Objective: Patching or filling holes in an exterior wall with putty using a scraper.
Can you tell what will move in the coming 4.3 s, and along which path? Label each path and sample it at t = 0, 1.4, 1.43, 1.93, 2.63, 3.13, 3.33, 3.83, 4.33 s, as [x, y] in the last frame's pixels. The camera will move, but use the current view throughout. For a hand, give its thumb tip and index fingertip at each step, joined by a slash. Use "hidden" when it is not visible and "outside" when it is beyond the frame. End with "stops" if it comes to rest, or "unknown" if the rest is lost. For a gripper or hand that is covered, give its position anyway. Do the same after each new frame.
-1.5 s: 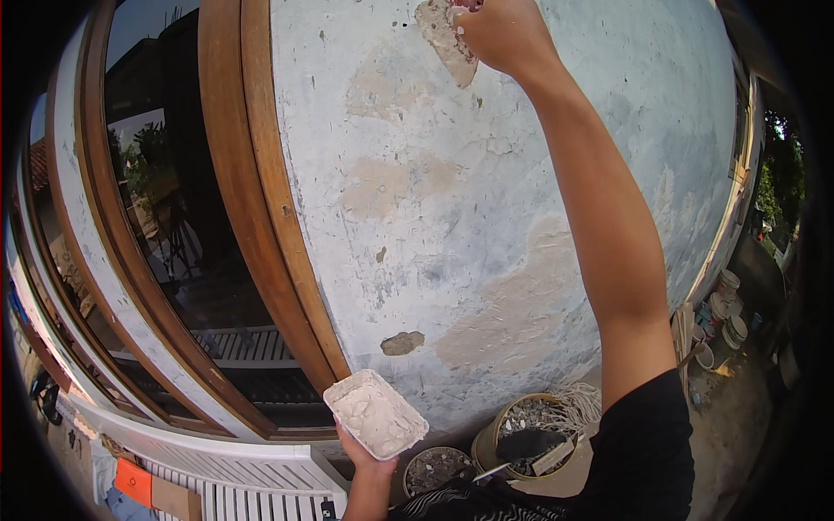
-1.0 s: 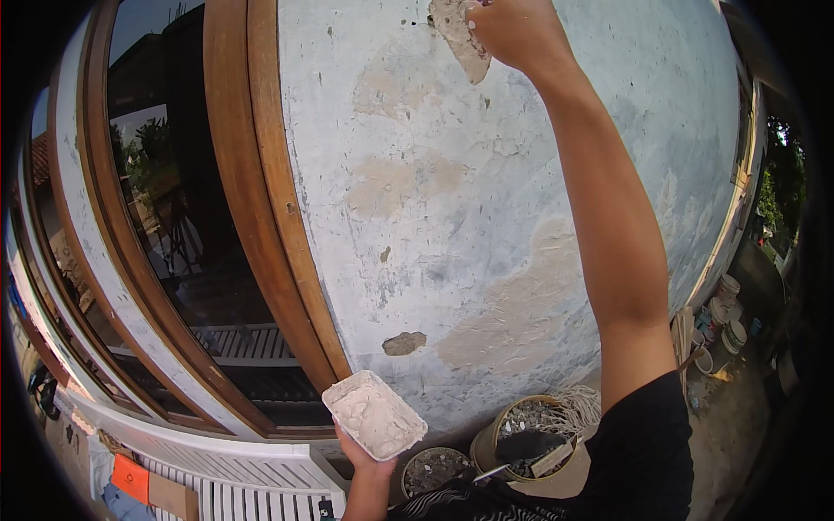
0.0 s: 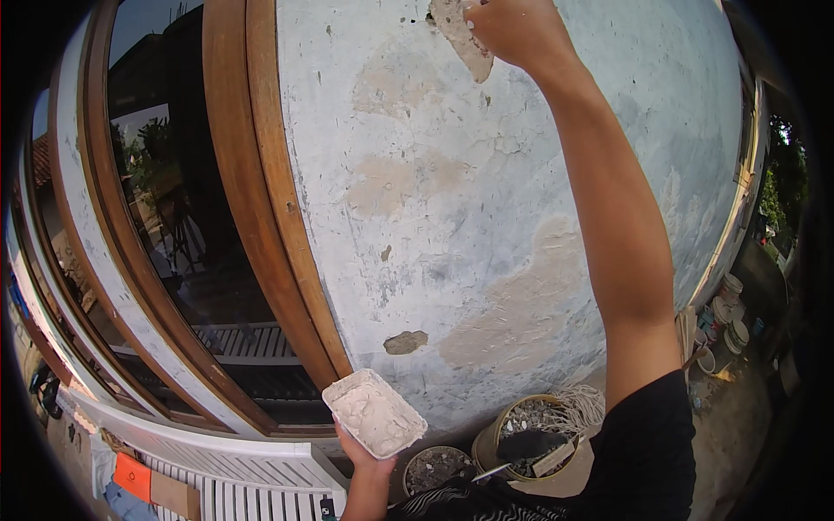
red putty scraper: [463, 31] [450, 34] [448, 37] [445, 36] [437, 35] [463, 2] [421, 30] [448, 48] [441, 30]
right hand: [458, 2]/[473, 17] [452, 0]/[466, 13] [450, 0]/[464, 14] [449, 1]/[466, 16] [438, 6]/[460, 21] outside/[485, 6] [449, 49]/[441, 46] [471, 59]/[461, 56] [461, 21]/[468, 23]

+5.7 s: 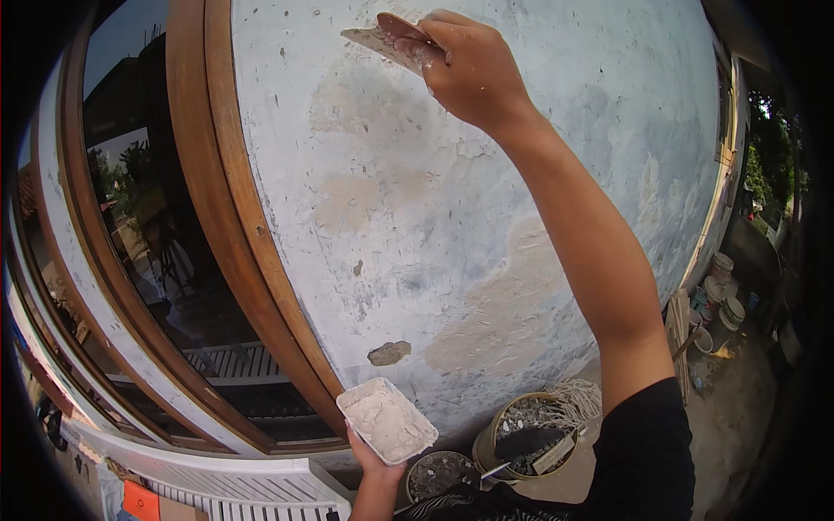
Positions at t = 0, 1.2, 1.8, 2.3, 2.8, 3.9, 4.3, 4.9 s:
white plastic putty tub: [387, 421] [382, 430] [373, 424] [386, 430] [368, 441] [371, 431] [380, 428] [377, 435]
red putty scraper: [395, 43] outside [380, 61] [442, 119] [441, 12] [446, 18] [404, 43] [434, 16]
left hand: [349, 417]/[374, 397] [345, 429]/[368, 407] [335, 424]/[358, 402] [348, 429]/[371, 406] [329, 441]/[350, 416] [334, 431]/[355, 408] stops
right hand: [425, 57]/[418, 54] [452, 17]/[451, 11] [393, 91]/[390, 89] [460, 109]/[448, 116] [451, 20]/[456, 18] outside/[470, 0] [418, 70]/[415, 70] [450, 32]/[447, 31]

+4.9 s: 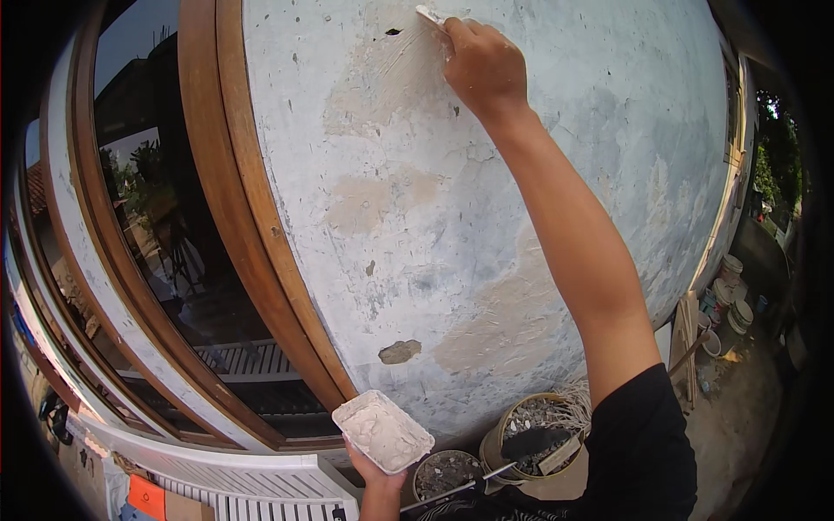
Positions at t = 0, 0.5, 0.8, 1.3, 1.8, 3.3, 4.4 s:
white plastic putty tub: [383, 431] [401, 429] [407, 428] [414, 430] [390, 420] [392, 416] [380, 421]
red putty scraper: [435, 22] [415, 271] [463, 376] [460, 400] [448, 412] [486, 147] [374, 54]
left hand: [347, 430]/[368, 408] [361, 428]/[385, 406] [365, 427]/[393, 404] [369, 426]/[401, 402] [344, 420]/[372, 396] [350, 416]/[378, 392] [340, 421]/[362, 397]
right hand: [451, 38]/[448, 37] [427, 278]/[433, 272] [475, 366]/[469, 364] [465, 396]/[463, 388] [452, 400]/[453, 393] [510, 141]/[509, 123] [376, 85]/[366, 77]

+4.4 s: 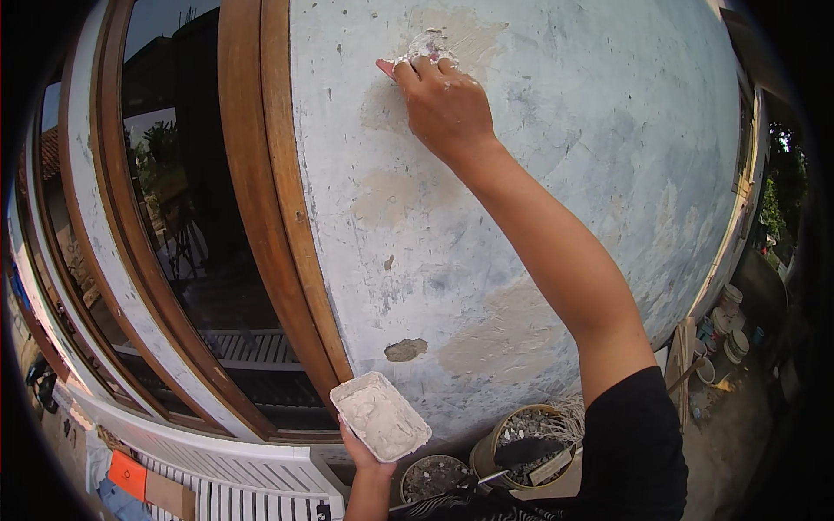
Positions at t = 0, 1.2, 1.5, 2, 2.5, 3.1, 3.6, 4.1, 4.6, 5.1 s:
red putty scraper: [420, 55] [437, 80] [462, 63] [435, 53] [416, 78] [452, 59] [424, 89] [451, 32] [434, 53] hidden
right hand: [418, 85]/[409, 76] [457, 88]/[448, 77] [484, 69]/[482, 43] [460, 72]/[444, 62] [453, 90]/[429, 84] [478, 72]/[464, 62] [455, 109]/[433, 92] [480, 14]/[482, 8] [453, 35]/[456, 22] outside

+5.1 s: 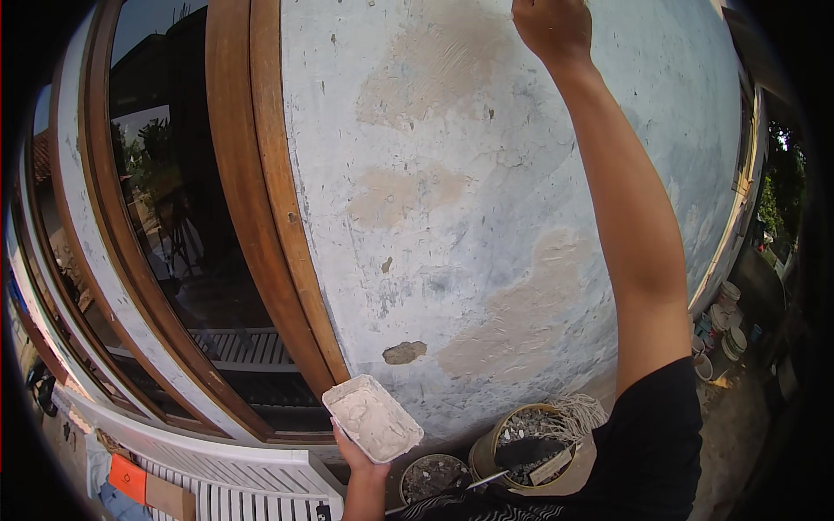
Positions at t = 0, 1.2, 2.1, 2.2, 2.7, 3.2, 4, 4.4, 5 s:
white plastic putty tub: [373, 418] [378, 423] [377, 421] [379, 421] [402, 420] [430, 421] [419, 421] [410, 423] [410, 422]
red putty scraper: hidden [394, 105] [421, 44] [472, 22] [474, 320] [469, 398] [445, 408] [441, 416] [434, 419]
left hand: [333, 417]/[357, 395] [338, 421]/[362, 399] [336, 418]/[360, 397] [339, 418]/[362, 397] [360, 414]/[392, 392] [386, 412]/[420, 393] [378, 417]/[409, 399] [367, 417]/[400, 400] [371, 416]/[401, 399]
right hand: outside [422, 104]/[410, 94] [464, 26]/[456, 11] [498, 15]/[500, 5] [492, 323]/[495, 310] [476, 399]/[480, 392] [448, 417]/[452, 410] [448, 425]/[450, 416] [440, 426]/[437, 416]

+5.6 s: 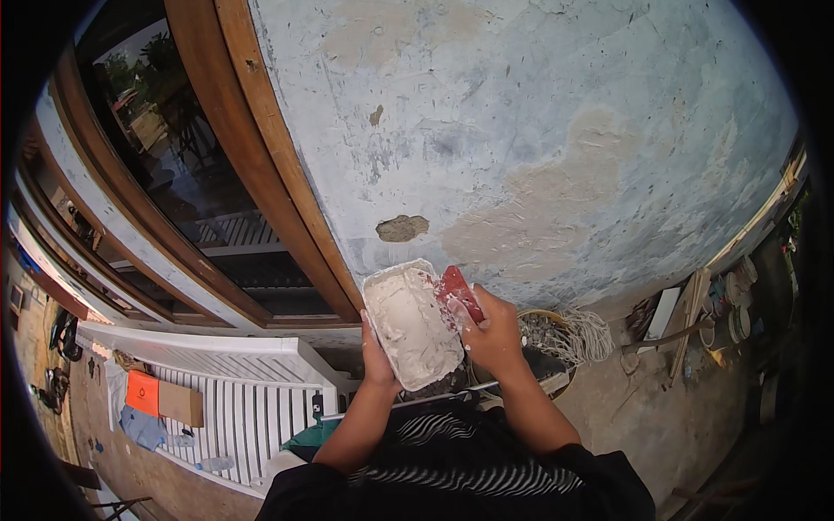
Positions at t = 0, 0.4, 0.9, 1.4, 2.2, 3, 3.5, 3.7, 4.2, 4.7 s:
white plastic putty tub: [410, 324] [408, 330] [413, 333] [418, 336] [408, 331] [408, 331] [414, 332] [411, 330] [396, 323] [382, 318]
right hand: [456, 307]/[461, 299] [462, 300]/[459, 290] [452, 295]/[440, 282] [463, 291]/[459, 282] [464, 292]/[477, 284] [452, 283]/[464, 276] [448, 294]/[459, 284] [460, 295]/[474, 285] [458, 309]/[466, 300] [457, 310]/[463, 303]

